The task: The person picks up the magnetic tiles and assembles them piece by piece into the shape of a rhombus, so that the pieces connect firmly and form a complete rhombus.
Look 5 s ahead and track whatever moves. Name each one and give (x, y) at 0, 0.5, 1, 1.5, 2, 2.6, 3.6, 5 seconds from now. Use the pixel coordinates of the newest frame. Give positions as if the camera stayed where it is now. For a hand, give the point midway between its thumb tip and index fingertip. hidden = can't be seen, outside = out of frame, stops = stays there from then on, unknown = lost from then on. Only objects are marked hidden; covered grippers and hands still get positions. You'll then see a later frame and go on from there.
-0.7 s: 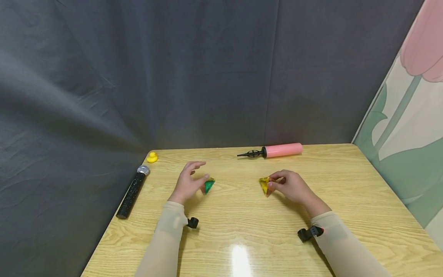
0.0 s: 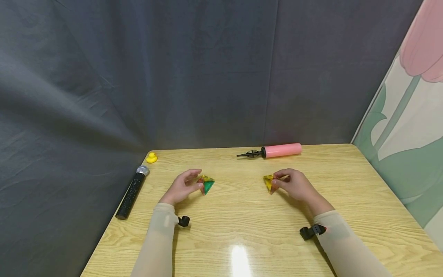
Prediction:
magnetic tile pyramid with green face: (206, 184) (206, 184) (206, 185) (208, 186) (216, 188) (225, 191) (235, 193) (244, 195)
yellow and red magnetic tile pyramid: (270, 183) (271, 183) (271, 183) (271, 184) (268, 187) (266, 189) (262, 191) (258, 195)
left hand: (206, 177) (207, 181) (209, 183) (212, 185) (220, 187) (230, 189) (239, 192) (247, 194)
right hand: (278, 179) (279, 179) (279, 181) (278, 183) (276, 186) (274, 189) (270, 192) (265, 195)

